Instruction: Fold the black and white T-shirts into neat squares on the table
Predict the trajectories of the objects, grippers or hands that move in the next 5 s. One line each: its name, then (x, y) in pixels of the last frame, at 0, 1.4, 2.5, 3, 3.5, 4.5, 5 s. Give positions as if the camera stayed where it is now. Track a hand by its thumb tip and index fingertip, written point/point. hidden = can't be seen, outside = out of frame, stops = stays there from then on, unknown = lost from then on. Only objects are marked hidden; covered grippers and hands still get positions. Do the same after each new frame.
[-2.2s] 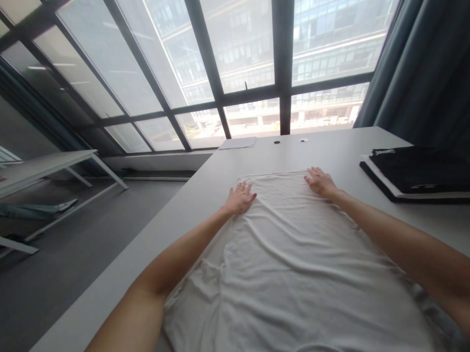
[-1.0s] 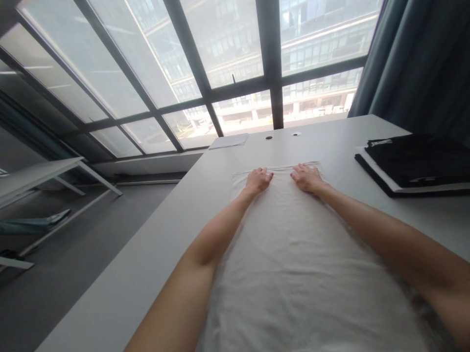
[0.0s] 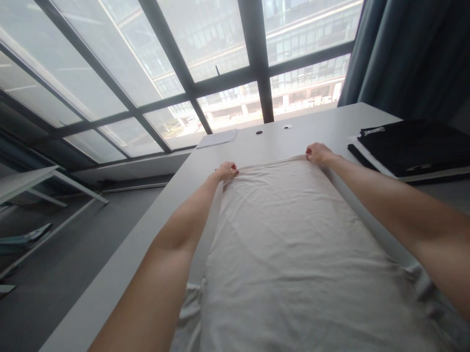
white T-shirt: (290, 244) (290, 247) (282, 256) (288, 257) (293, 274) (296, 294) (289, 263)
left hand: (238, 170)/(235, 170) (244, 174)/(241, 169) (242, 226)/(239, 207) (265, 272)/(261, 241) (273, 298)/(271, 257) outside/(295, 312) outside/(298, 316)
right hand: (308, 157)/(306, 155) (283, 173)/(283, 168) (310, 219)/(301, 202) (319, 262)/(307, 231) (336, 282)/(318, 243) (352, 300)/(321, 268) (342, 168)/(319, 171)

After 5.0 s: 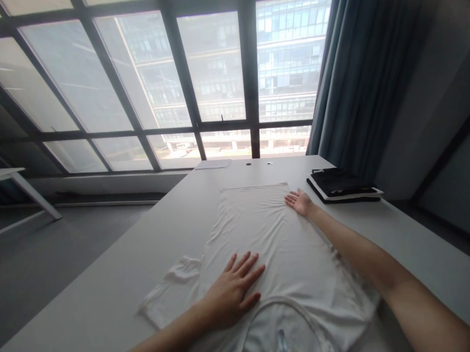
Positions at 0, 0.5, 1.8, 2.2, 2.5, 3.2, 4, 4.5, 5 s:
white T-shirt: (264, 244) (265, 244) (267, 252) (264, 255) (263, 255) (264, 247) (266, 251) (265, 255) (264, 259)
left hand: (261, 297)/(267, 266) (260, 297)/(267, 267) (226, 188)/(231, 185) (242, 184)/(248, 183) (214, 183)/(221, 181) (232, 212)/(237, 210) (260, 319)/(269, 281) (264, 327)/(271, 281) (255, 295)/(263, 269)
right hand: (299, 188)/(287, 190) (296, 188)/(287, 188) (289, 180)/(282, 180) (272, 179)/(265, 181) (295, 174)/(286, 174) (280, 209)/(275, 209) (288, 296)/(272, 270) (288, 314)/(270, 282) (287, 290)/(272, 268)

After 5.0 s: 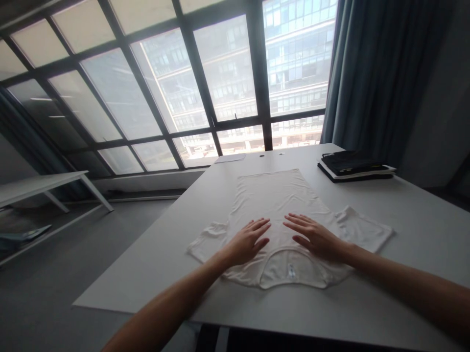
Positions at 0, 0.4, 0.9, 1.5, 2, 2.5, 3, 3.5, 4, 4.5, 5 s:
white T-shirt: (275, 217) (277, 216) (277, 215) (273, 209) (271, 206) (271, 206) (269, 207) (271, 209) (275, 210) stops
left hand: (268, 239)/(274, 224) (261, 227)/(268, 223) (267, 235)/(273, 226) (290, 213)/(295, 213) (299, 218)/(304, 219) (297, 216)/(302, 215) (305, 229)/(312, 216) (306, 231)/(314, 218) stops
right hand: (294, 239)/(282, 225) (295, 228)/(288, 214) (294, 231)/(290, 218) (296, 201)/(294, 193) (299, 206)/(296, 201) (299, 206)/(296, 201) (304, 204)/(298, 198) (307, 204)/(300, 198) (341, 196)/(332, 190) (353, 206)/(349, 202) (361, 215)/(365, 213)

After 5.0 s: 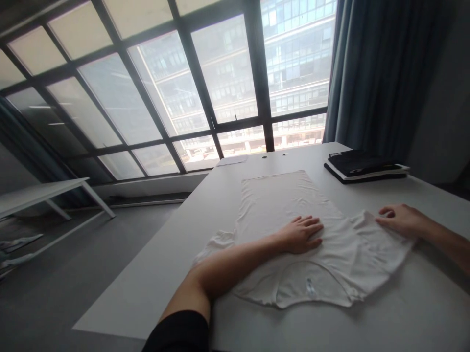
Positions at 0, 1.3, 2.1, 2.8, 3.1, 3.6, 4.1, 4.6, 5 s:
left hand: (323, 242)/(325, 227) (348, 210)/(343, 205) (339, 229)/(338, 217) (330, 226)/(337, 217) (363, 263)/(375, 258) (370, 294)/(395, 275) stops
right hand: (376, 219)/(380, 216) (350, 210)/(346, 197) (352, 210)/(339, 205) (346, 217)/(340, 212) (346, 216)/(340, 213) (360, 196)/(343, 202) (335, 217)/(325, 215) (326, 214)/(331, 215) (329, 211)/(326, 209)

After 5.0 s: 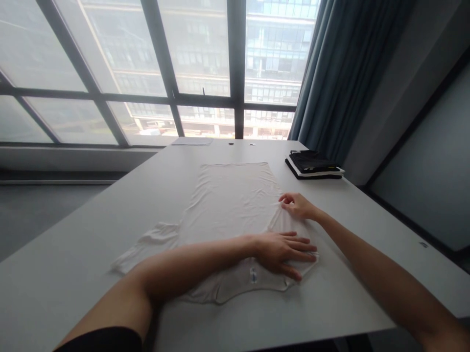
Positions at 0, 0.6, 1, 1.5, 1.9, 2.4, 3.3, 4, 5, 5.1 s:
left hand: (301, 282)/(323, 264) (291, 232)/(292, 215) (293, 232)/(291, 213) (290, 230)/(290, 213) (291, 231)/(289, 214) (291, 230)/(290, 213) (290, 231)/(290, 214) (290, 230)/(290, 215) (314, 296)/(333, 273) (314, 297)/(333, 275)
right hand: (282, 205)/(279, 203) (289, 197)/(285, 193) (288, 198)/(285, 193) (288, 202)/(288, 196) (289, 199)/(288, 193) (289, 199)/(285, 193) (290, 200)/(288, 195) (291, 197)/(289, 193) (289, 198)/(284, 194) (288, 198)/(283, 191)

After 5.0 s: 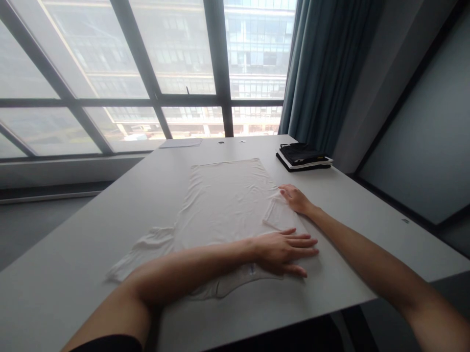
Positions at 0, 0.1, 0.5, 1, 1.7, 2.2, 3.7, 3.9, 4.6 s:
white T-shirt: (231, 210) (230, 210) (231, 211) (230, 209) (245, 218) (242, 215) stops
left hand: (308, 279)/(324, 255) (308, 280)/(324, 258) (306, 280)/(323, 259) (302, 260)/(319, 243) (159, 250)/(159, 235) (123, 274)/(111, 289) (211, 251)/(218, 233) (178, 266)/(187, 256) (189, 293)/(191, 266)
right hand: (281, 191)/(276, 188) (280, 191)/(275, 185) (276, 197)/(271, 189) (269, 191)/(263, 187) (200, 217)/(193, 220) (155, 234)/(156, 240) (191, 227)/(183, 227) (191, 227)/(182, 227) (183, 234)/(169, 224)

